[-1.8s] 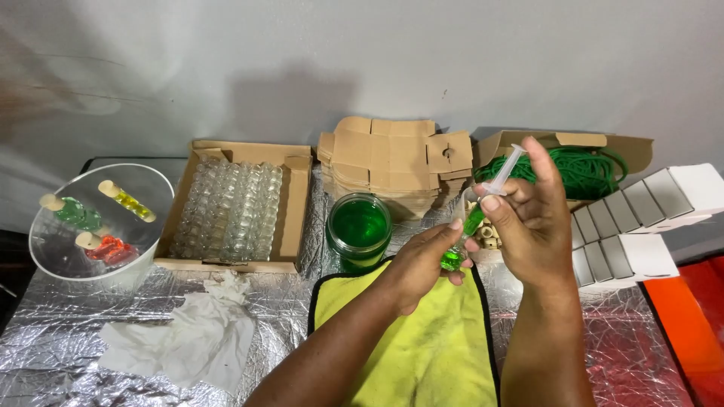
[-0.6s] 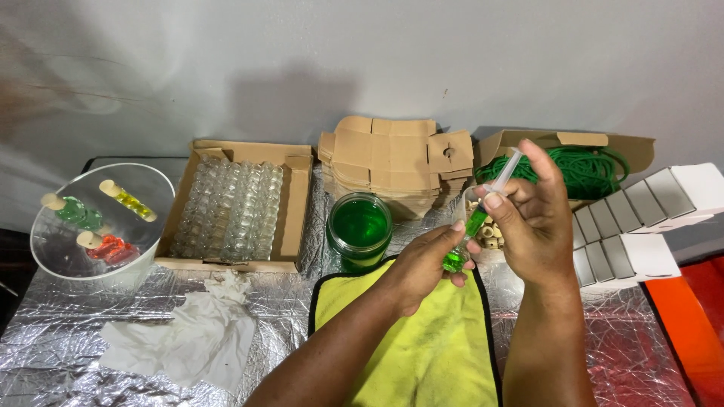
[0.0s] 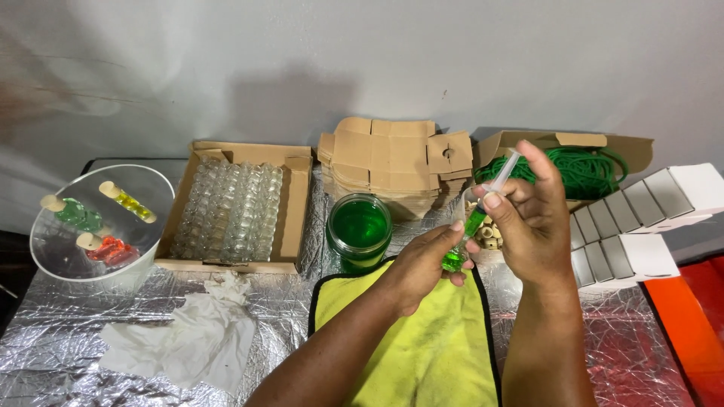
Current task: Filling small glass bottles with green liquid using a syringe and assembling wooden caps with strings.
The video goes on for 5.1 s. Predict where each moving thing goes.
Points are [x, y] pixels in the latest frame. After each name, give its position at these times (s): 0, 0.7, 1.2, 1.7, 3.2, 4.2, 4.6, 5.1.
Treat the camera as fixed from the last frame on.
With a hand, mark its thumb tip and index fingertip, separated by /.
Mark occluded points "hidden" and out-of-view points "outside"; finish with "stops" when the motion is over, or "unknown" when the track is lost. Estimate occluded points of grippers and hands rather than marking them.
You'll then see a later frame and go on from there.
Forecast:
right hand: [490, 199]/[525, 143] [491, 197]/[524, 144] [491, 197]/[521, 145] [503, 189]/[517, 149] [502, 186]/[515, 151] [502, 188]/[513, 155] stops

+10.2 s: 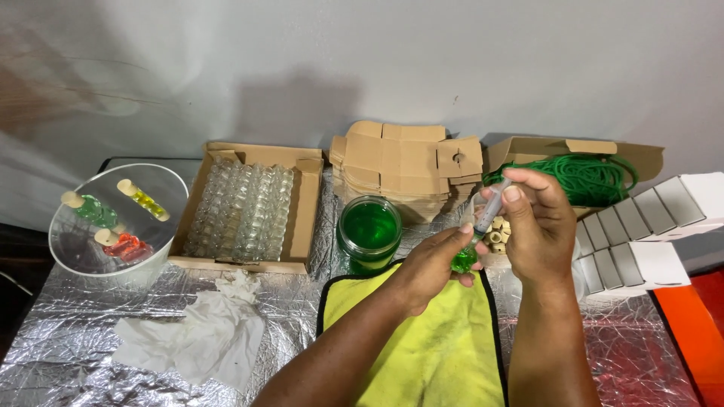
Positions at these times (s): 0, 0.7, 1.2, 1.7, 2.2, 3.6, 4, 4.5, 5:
clear plastic syringe: [490, 210] [489, 211] [489, 213] [489, 213] [489, 219] [511, 241] [556, 237] [569, 225] hidden
small glass bottle: [464, 260] [464, 260] [465, 262] [464, 259] [465, 258] [483, 266] [474, 257] [437, 299] [431, 303]
left hand: [472, 224]/[482, 247] [471, 223]/[481, 247] [473, 223]/[482, 249] [471, 223]/[482, 246] [468, 226]/[481, 244] [498, 280]/[496, 259] [489, 273]/[487, 250] [450, 312]/[449, 293] [444, 314]/[441, 294]
right hand: [509, 186]/[510, 168] [509, 185]/[510, 169] [511, 187]/[510, 172] [512, 188]/[511, 172] [506, 199]/[512, 182] [515, 246]/[524, 219] [567, 237]/[579, 209] [575, 222]/[566, 206] [555, 222]/[540, 212]

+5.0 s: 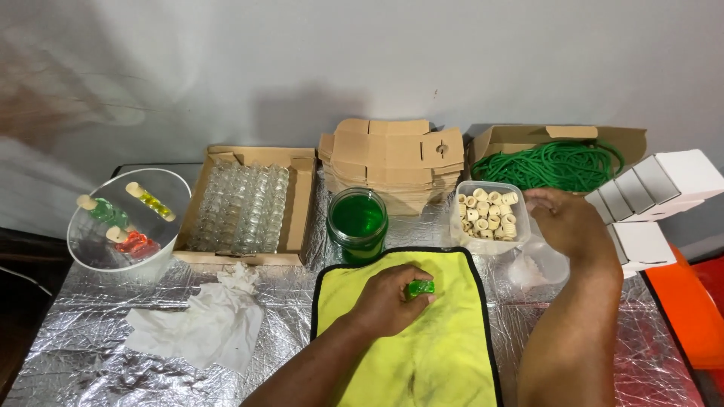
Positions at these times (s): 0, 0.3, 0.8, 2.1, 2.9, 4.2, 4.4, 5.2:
small translucent cup of stoppers: [536, 267] [536, 267] [536, 267] [535, 292] [537, 301] [541, 280] stops
right hand: [537, 205]/[525, 197] [551, 182]/[551, 168] [572, 218]/[568, 201] [533, 314]/[529, 294] [537, 329]/[536, 302] [542, 297]/[534, 287] [544, 302]/[535, 282] [517, 313]/[512, 296]

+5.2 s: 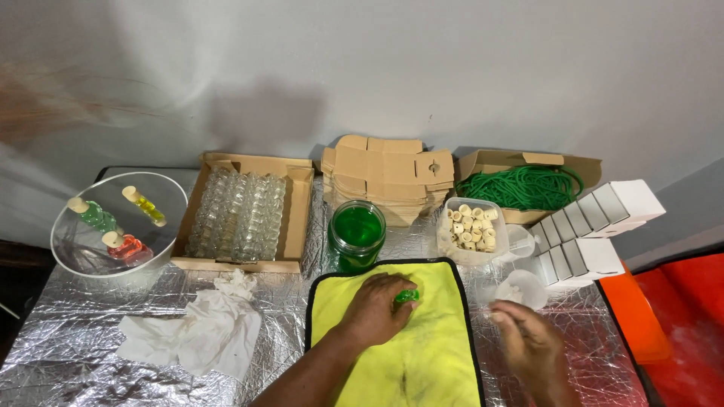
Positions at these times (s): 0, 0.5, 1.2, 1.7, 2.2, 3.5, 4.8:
small glass bottle: [406, 296] [401, 297] [401, 296] [402, 295] [401, 295] [400, 296] [430, 259]
left hand: [415, 305]/[415, 288] [409, 305]/[413, 286] [411, 303]/[412, 285] [410, 305]/[411, 283] [409, 305]/[412, 287] [408, 305]/[411, 290] [434, 229]/[447, 250]
right hand: [497, 319]/[492, 304] [411, 304]/[406, 294] [409, 291]/[405, 289] [408, 287]/[404, 288] [408, 288]/[409, 297] [407, 291]/[405, 295] [423, 285]/[420, 295]

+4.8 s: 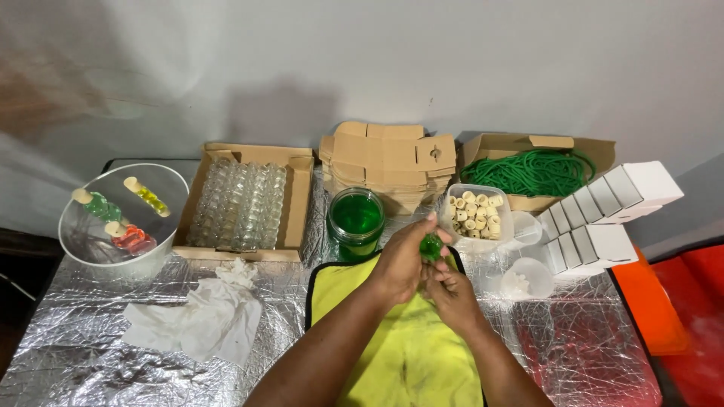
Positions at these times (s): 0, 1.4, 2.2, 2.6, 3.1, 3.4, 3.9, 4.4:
small glass bottle: [431, 246] [430, 244] [421, 268] [410, 271] [411, 279] [405, 263] [435, 275] [451, 284]
left hand: [435, 216]/[449, 238] [419, 211]/[450, 234] [437, 271]/[439, 259] [423, 278]/[419, 259] [415, 289]/[413, 274] [418, 270]/[418, 247] [456, 289]/[469, 274] [474, 302]/[483, 299]
right hand: [425, 274]/[423, 284] [429, 272]/[422, 284] [432, 269]/[422, 277] [431, 271]/[424, 260] [423, 270]/[418, 260] [443, 262]/[432, 255] [434, 289]/[431, 291] [428, 274]/[430, 277]

